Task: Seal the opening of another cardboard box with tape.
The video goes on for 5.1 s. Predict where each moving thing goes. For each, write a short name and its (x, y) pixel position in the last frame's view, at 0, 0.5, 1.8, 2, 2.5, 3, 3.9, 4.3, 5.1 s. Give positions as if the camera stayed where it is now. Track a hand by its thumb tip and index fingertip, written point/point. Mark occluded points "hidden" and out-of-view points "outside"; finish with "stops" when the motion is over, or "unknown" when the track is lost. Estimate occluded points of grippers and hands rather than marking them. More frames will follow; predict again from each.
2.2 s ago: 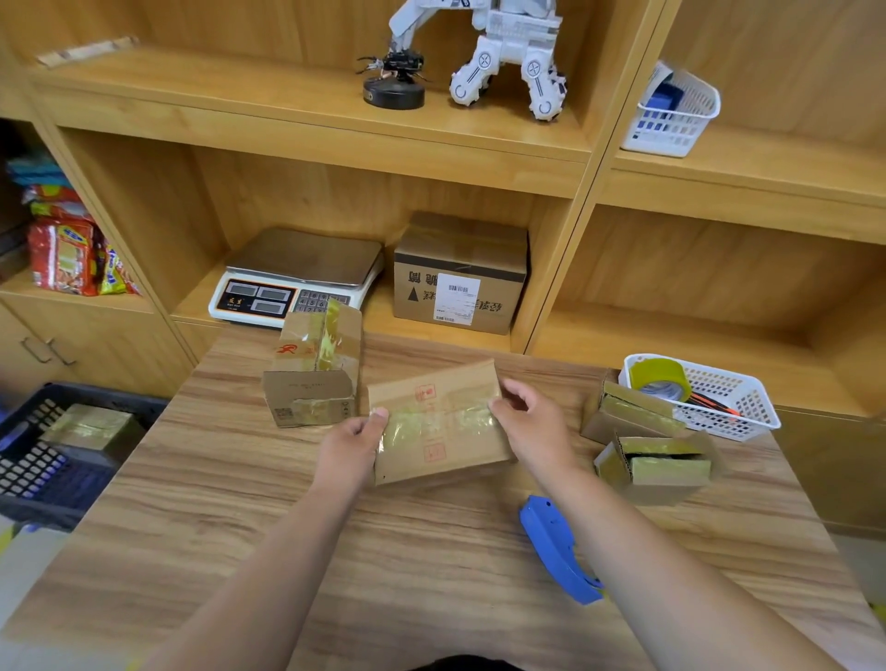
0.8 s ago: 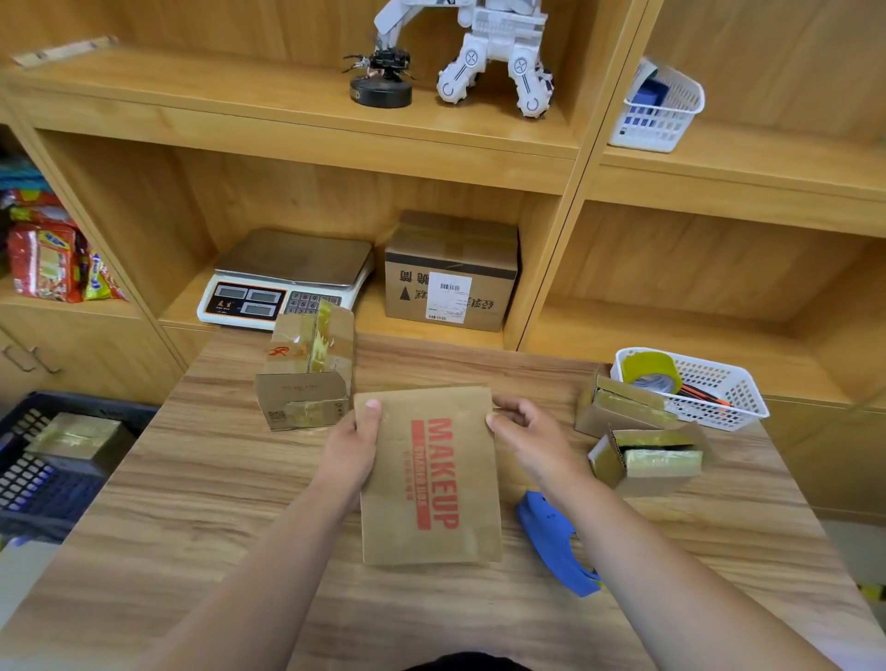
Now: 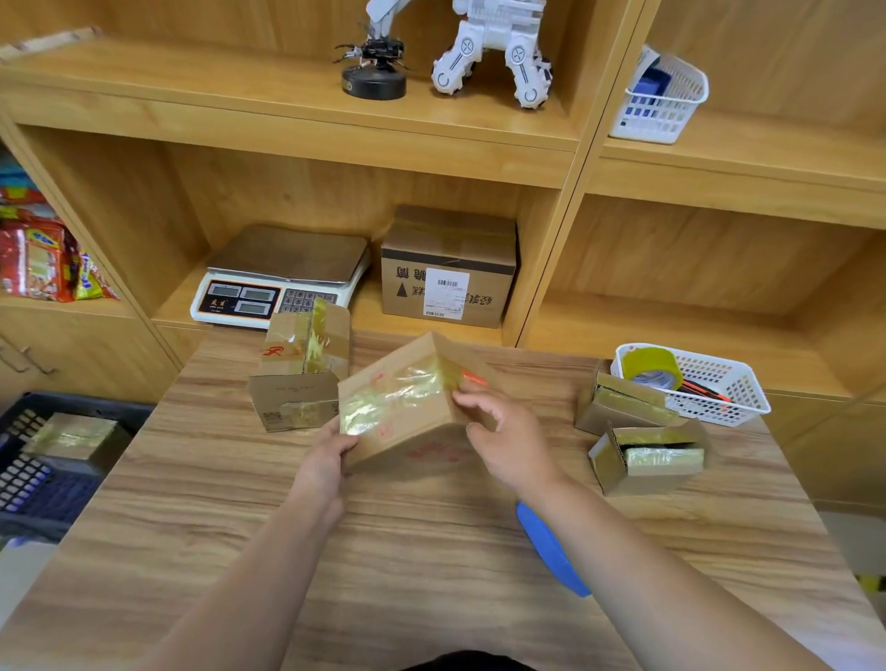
cardboard box with red MAKEUP print: (413, 404) (409, 419) (450, 428) (451, 429) (451, 430) (457, 448) (464, 505) (462, 495) (462, 495)
blue tape dispenser: (550, 549) (550, 549) (550, 549) (549, 540) (562, 528) (597, 481) (534, 461) (517, 464) (545, 456)
left hand: (352, 442)/(359, 416) (354, 471)/(354, 431) (450, 467)/(447, 459) (450, 471)/(445, 435) (444, 465)/(440, 430) (401, 458)/(427, 440) (470, 440)/(487, 409) (460, 415)/(471, 424) (438, 386)/(446, 398)
right hand: (469, 429)/(449, 395) (465, 418)/(467, 398) (498, 491)/(489, 480) (549, 517)/(541, 501) (551, 553)/(578, 561) (602, 521)/(612, 508) (556, 486)/(553, 471) (550, 480)/(544, 452) (537, 497)/(556, 427)

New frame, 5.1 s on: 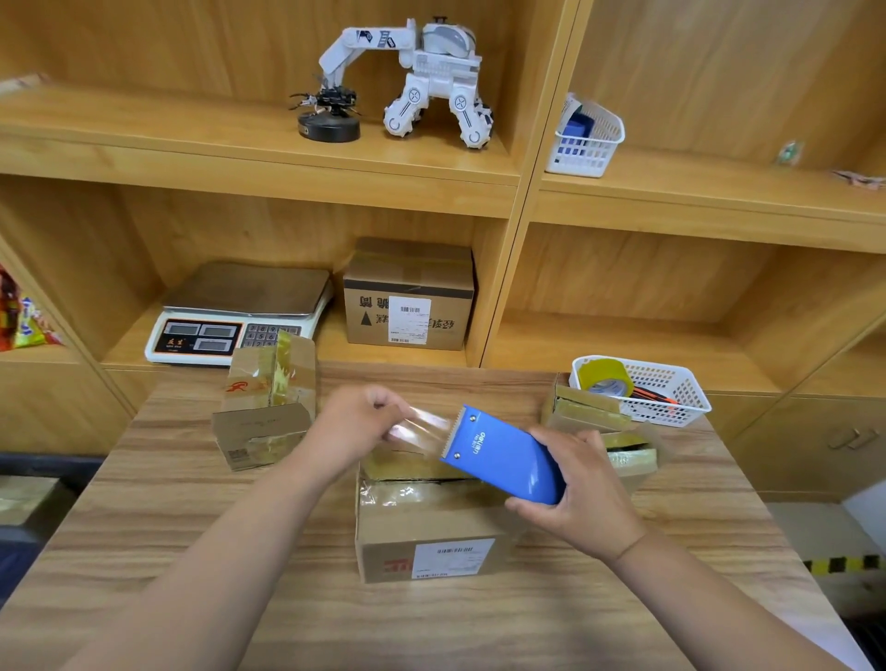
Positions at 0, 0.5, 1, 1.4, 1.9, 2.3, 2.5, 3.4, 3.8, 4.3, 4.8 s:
blue tape dispenser: (504, 457) (497, 450) (489, 417) (532, 407) (567, 507) (551, 535) (511, 470) stops
strip of clear tape: (421, 430) (418, 429) hidden hidden hidden (435, 430) (437, 429) (395, 436) (400, 449) stops
left hand: (405, 406)/(414, 417) (398, 393)/(401, 417) (419, 438)/(418, 433) (450, 399)/(443, 421) (440, 398)/(432, 427) (398, 394)/(430, 420) (391, 389)/(423, 419) (369, 423)/(376, 425) (368, 445)/(375, 446) (369, 445)/(352, 423) (374, 448)/(353, 424)
right hand: (504, 502)/(517, 435) (507, 499)/(522, 439) (497, 450)/(517, 413) (520, 442)/(552, 416) (556, 517)/(563, 520) (552, 511)/(554, 534) (535, 441)/(522, 441) (414, 424)/(418, 433) (418, 438)/(429, 421) stops

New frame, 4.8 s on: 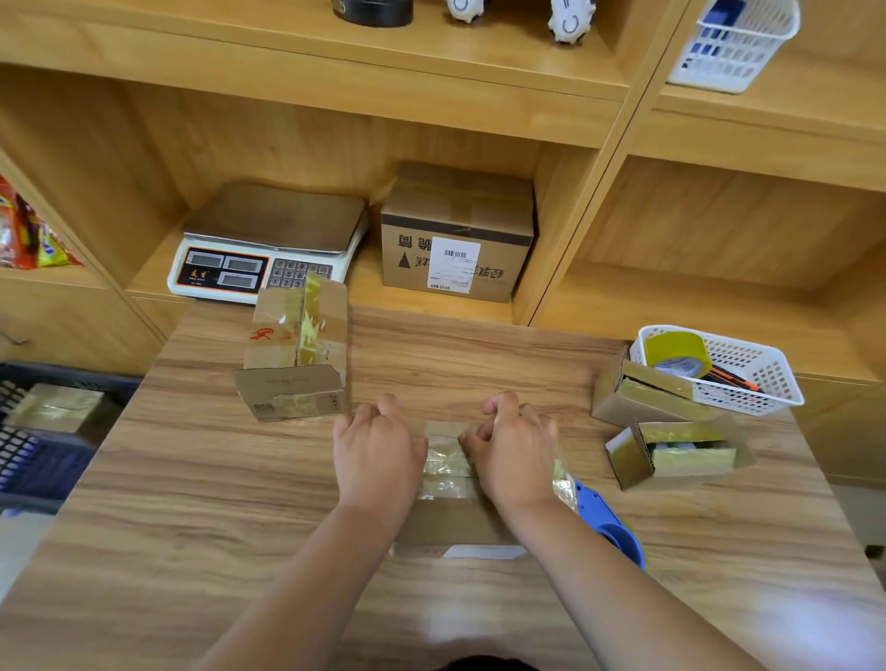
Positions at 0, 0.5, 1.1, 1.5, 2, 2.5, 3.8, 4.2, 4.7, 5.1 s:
left hand: (414, 430)/(390, 399) (416, 429)/(398, 404) (412, 428)/(381, 416) (448, 423)/(434, 435) (421, 409)/(417, 433) (413, 404)/(432, 420) (436, 429)/(434, 424) (421, 405)/(428, 423) stops
right hand: (462, 428)/(482, 407) (462, 426)/(482, 405) (465, 421)/(468, 412) (459, 422)/(469, 415) (443, 417)/(465, 426) (457, 435)/(473, 423) (466, 420)/(480, 434) (457, 417)/(480, 435) (432, 425)/(479, 430) (448, 438)/(461, 433)

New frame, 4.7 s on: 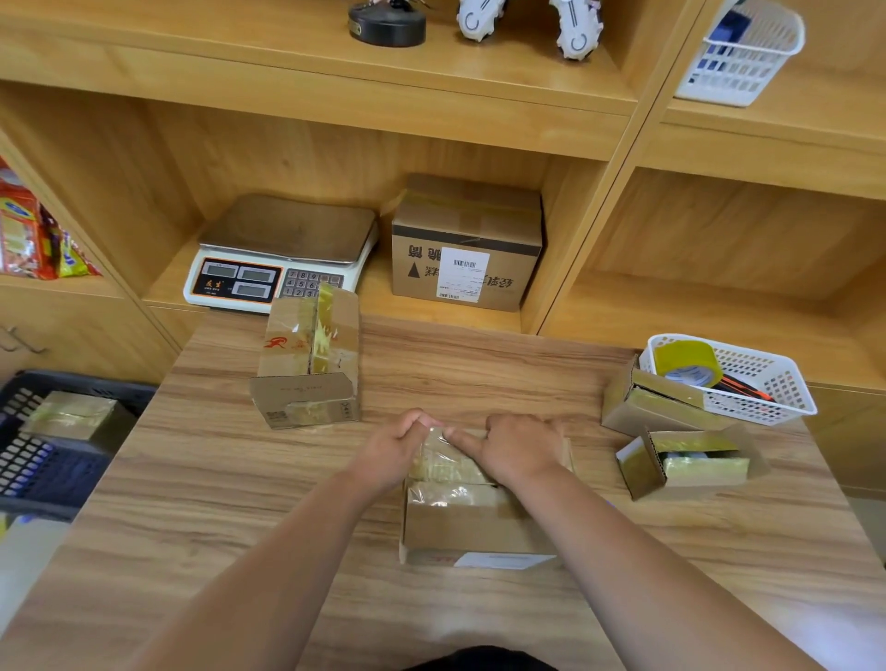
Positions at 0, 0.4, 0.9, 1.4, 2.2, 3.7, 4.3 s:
cardboard box with red MAKEUP print: (479, 501) (487, 504) (486, 506) (486, 507) (471, 516) (493, 513) (495, 504)
left hand: (426, 417)/(442, 430) (427, 415)/(443, 431) (388, 408)/(420, 425) (439, 452)/(416, 412) (417, 445)/(417, 418) (454, 435)/(440, 414) (456, 427)/(446, 415)
right hand: (444, 433)/(489, 439) (460, 446)/(472, 441) (478, 423)/(479, 443) (523, 424)/(512, 432) (458, 482)/(484, 422) (464, 420)/(492, 413) (459, 419)/(491, 414)

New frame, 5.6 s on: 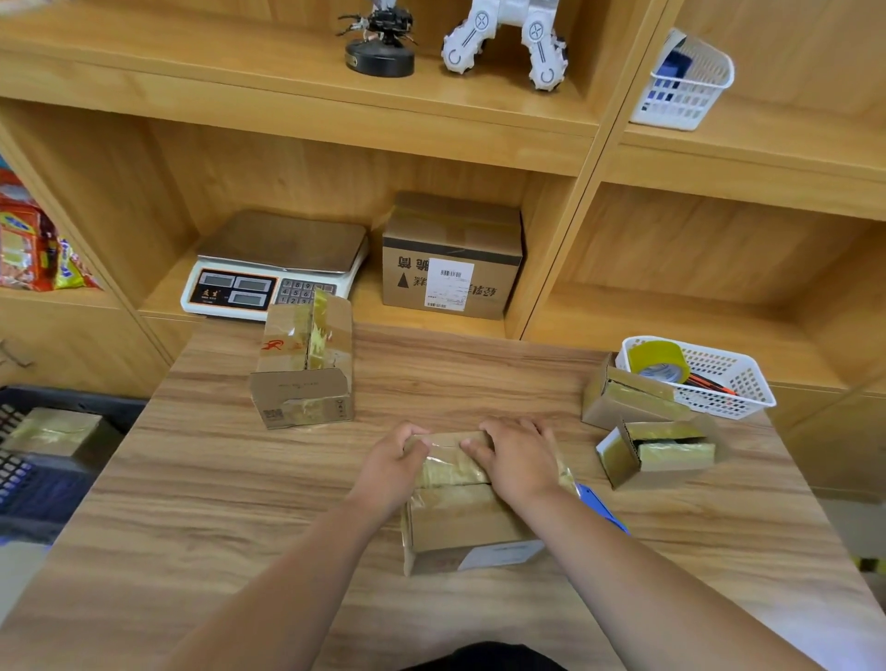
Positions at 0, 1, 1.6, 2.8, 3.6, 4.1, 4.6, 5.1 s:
cardboard box with red MAKEUP print: (473, 505) (490, 509) (493, 512) (489, 511) (488, 520) stops
blue tape dispenser: (599, 508) (599, 508) (649, 547) (746, 498) (699, 517) (661, 512) (644, 535) (635, 548)
left hand: (426, 437)/(432, 437) (419, 434)/(436, 438) (456, 463)/(415, 422) (416, 455)/(425, 433) (452, 446)/(449, 414) (500, 471)/(509, 473) (491, 463)/(483, 473) (473, 469)/(474, 474)
right hand: (462, 433)/(477, 433) (598, 498)/(571, 513) (609, 536)/(605, 556) (659, 450)/(648, 419) (603, 412)/(605, 450) (592, 417)/(600, 457) (567, 456)/(568, 454) (567, 541)/(549, 456)

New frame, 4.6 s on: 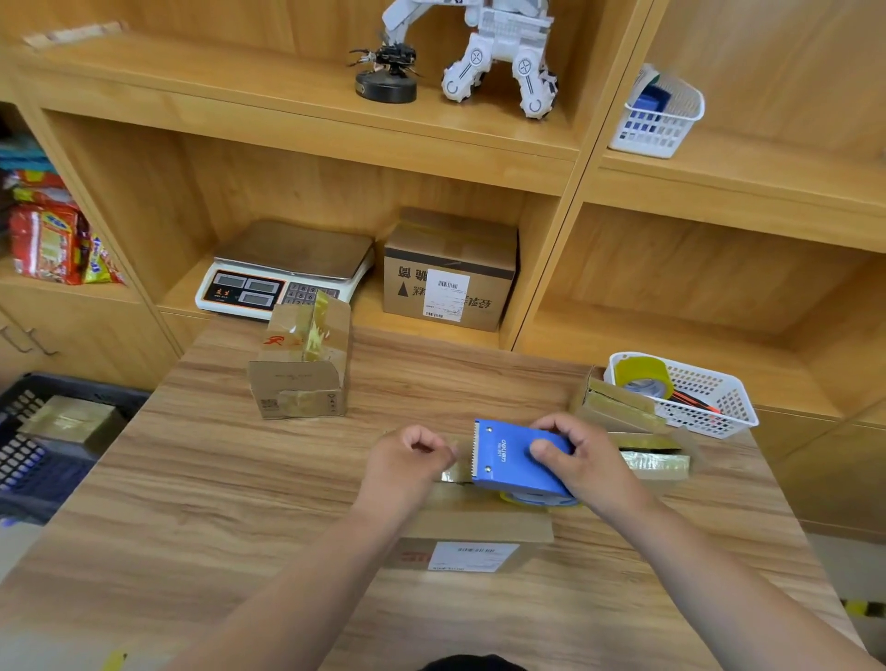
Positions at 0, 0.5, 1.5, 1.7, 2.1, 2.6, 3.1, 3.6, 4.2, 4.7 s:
blue tape dispenser: (523, 462) (506, 469) (505, 464) (502, 462) (499, 461) (497, 463) (498, 465) (511, 460) (572, 463) (629, 475)
left hand: (456, 448)/(446, 456) (440, 454)/(439, 457) (346, 465)/(348, 469) (345, 467)/(346, 470) (358, 470)/(354, 482) (369, 477)/(374, 481) (377, 441)/(386, 466) (435, 540)/(425, 416) (433, 537)/(428, 416) (429, 536)/(430, 421)
right hand: (523, 443)/(526, 443) (517, 520)/(508, 444) (523, 499)/(512, 447) (518, 497)/(508, 444) (515, 493)/(505, 445) (513, 497)/(499, 440) (512, 493)/(500, 441) (524, 492)/(510, 436) (590, 497)/(572, 448) (644, 515)/(627, 473)

